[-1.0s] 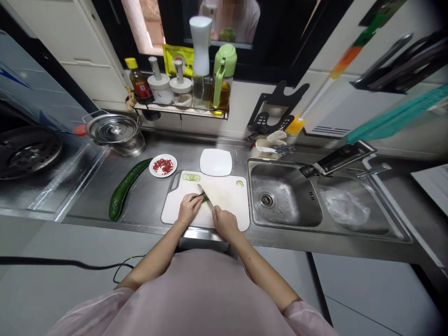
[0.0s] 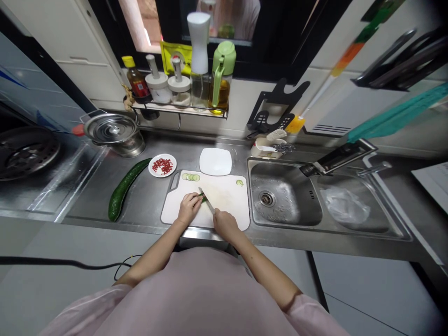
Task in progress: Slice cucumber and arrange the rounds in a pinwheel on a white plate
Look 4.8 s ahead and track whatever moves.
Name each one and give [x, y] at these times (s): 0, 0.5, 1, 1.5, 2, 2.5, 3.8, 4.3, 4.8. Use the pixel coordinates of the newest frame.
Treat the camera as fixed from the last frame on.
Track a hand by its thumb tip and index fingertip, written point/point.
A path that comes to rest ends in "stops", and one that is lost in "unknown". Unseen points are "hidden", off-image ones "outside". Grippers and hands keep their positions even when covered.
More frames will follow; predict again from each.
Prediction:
kitchen knife with black handle: [210, 205] [209, 205] [208, 204] [206, 202] [207, 200] [208, 202] [228, 204] stops
thin cucumber round: hidden hidden hidden hidden hidden [205, 197] [209, 191] [199, 180] [201, 178]
left hand: [200, 200]/[203, 198] [200, 200]/[203, 197] [200, 199]/[203, 198] [201, 200]/[203, 198] [201, 200]/[204, 198] [200, 199]/[203, 198] [206, 189]/[207, 190] [197, 180]/[198, 178] [196, 176]/[199, 177]
right hand: [217, 216]/[216, 216] [215, 213]/[214, 214] [215, 213]/[213, 213] [213, 210]/[211, 209] [211, 209]/[210, 208] [212, 206]/[211, 206] [229, 209]/[228, 198] [234, 211]/[234, 200] [235, 211]/[235, 199]

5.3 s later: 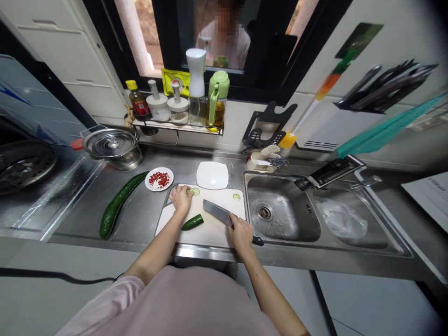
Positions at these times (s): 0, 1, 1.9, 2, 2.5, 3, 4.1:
kitchen knife with black handle: [226, 217] [225, 218] [224, 214] [223, 214] [208, 219] [206, 219] [205, 222]
left hand: [192, 190]/[190, 189] [194, 221]/[196, 219] [198, 226]/[199, 218] [197, 225]/[199, 217] [195, 221]/[199, 214] stops
right hand: [231, 226]/[231, 214] [229, 225]/[229, 216] [225, 222]/[225, 222] [224, 222]/[224, 224] [212, 227]/[213, 227] [209, 228]/[211, 228] [210, 230]/[209, 230]

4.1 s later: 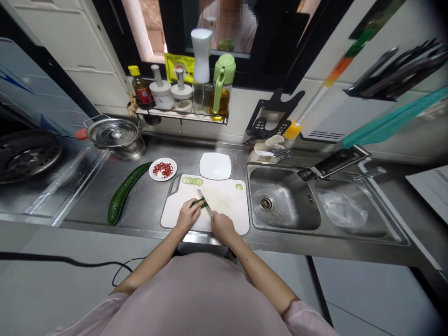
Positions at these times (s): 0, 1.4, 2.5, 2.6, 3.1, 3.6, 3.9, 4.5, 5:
kitchen knife with black handle: [209, 210] [208, 209] [206, 205] [207, 207] [217, 224] [236, 225] [235, 221] [235, 219] [236, 217]
left hand: [199, 207]/[203, 202] [198, 207]/[203, 202] [199, 207]/[202, 202] [199, 207]/[202, 202] [198, 207]/[200, 200] [206, 202]/[207, 196] [208, 200]/[210, 197] stops
right hand: [214, 218]/[213, 218] [213, 217]/[212, 217] [210, 214]/[209, 212] [212, 216]/[210, 215] [223, 232]/[221, 232] [238, 228]/[237, 230] [236, 224]/[235, 227] [236, 222]/[234, 224] [237, 219]/[235, 222]

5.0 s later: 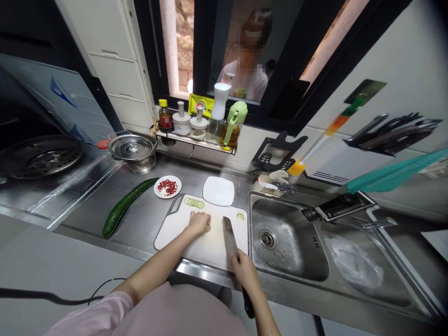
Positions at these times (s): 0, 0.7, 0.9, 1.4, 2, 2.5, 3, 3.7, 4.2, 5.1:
kitchen knife with black handle: [233, 250] [233, 249] [233, 248] [230, 244] [225, 243] [214, 240] [207, 238] [206, 237] [204, 232] [204, 233]
thin cucumber round: [208, 227] [203, 205] stops
left hand: [207, 225]/[208, 225] [202, 203]/[201, 204] [201, 203]/[201, 202] [190, 196]/[190, 194] [186, 218]/[188, 216] [197, 231]/[200, 228] stops
right hand: [234, 253]/[231, 256] [235, 253]/[231, 256] [234, 252]/[231, 255] [231, 250]/[229, 253] [227, 250]/[225, 252] [217, 248]/[217, 251] [210, 248]/[210, 249] [209, 248]/[209, 248] [208, 243]/[207, 243] [207, 243]/[206, 243]

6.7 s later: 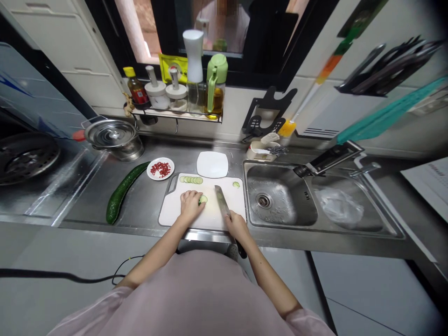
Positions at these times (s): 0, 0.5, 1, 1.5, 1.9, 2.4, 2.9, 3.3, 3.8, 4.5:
kitchen knife with black handle: [225, 209] [224, 211] [223, 211] [224, 212] [224, 212] [225, 213] [224, 211] [222, 210] [209, 209] [207, 209]
short cut cucumber piece: [197, 202] [190, 201] stops
thin cucumber round: [203, 199] [204, 199] [204, 196] [202, 183] stops
left hand: [204, 201]/[203, 195] [204, 199]/[203, 196] [202, 194]/[204, 195] [200, 182]/[200, 183] [200, 179]/[200, 180] [200, 177]/[200, 179] [193, 173]/[194, 174] [192, 196]/[194, 194] [198, 203]/[200, 201] [197, 202]/[199, 201]
right hand: [227, 215]/[226, 216] [227, 217]/[226, 219] [226, 218]/[226, 221] [227, 218]/[226, 221] [227, 218]/[225, 221] [227, 218]/[226, 221] [227, 217]/[226, 220] [226, 217]/[225, 219] [212, 216]/[213, 218] [210, 216]/[210, 218]

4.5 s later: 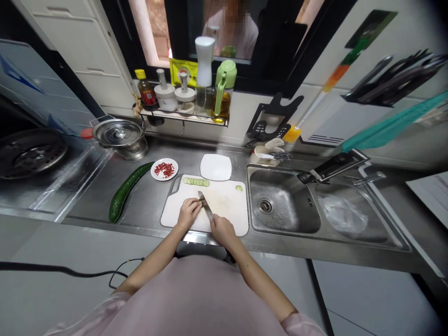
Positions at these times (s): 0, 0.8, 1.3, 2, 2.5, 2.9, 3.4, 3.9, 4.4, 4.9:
kitchen knife with black handle: [209, 212] [208, 211] [206, 207] [206, 208] [205, 206] [203, 204] [203, 206] [211, 216] [228, 213] [228, 215]
short cut cucumber piece: [197, 204] [196, 204] [197, 203] [197, 203] [197, 203] [197, 202] [197, 204] [195, 206] [197, 204] [186, 209]
right hand: [213, 219]/[213, 221] [212, 218]/[212, 218] [210, 214]/[210, 215] [210, 215]/[209, 216] [209, 214]/[208, 214] [207, 212]/[206, 212] [208, 213]/[206, 212] [216, 223]/[215, 225] [231, 222]/[231, 222] [230, 222]/[230, 224]

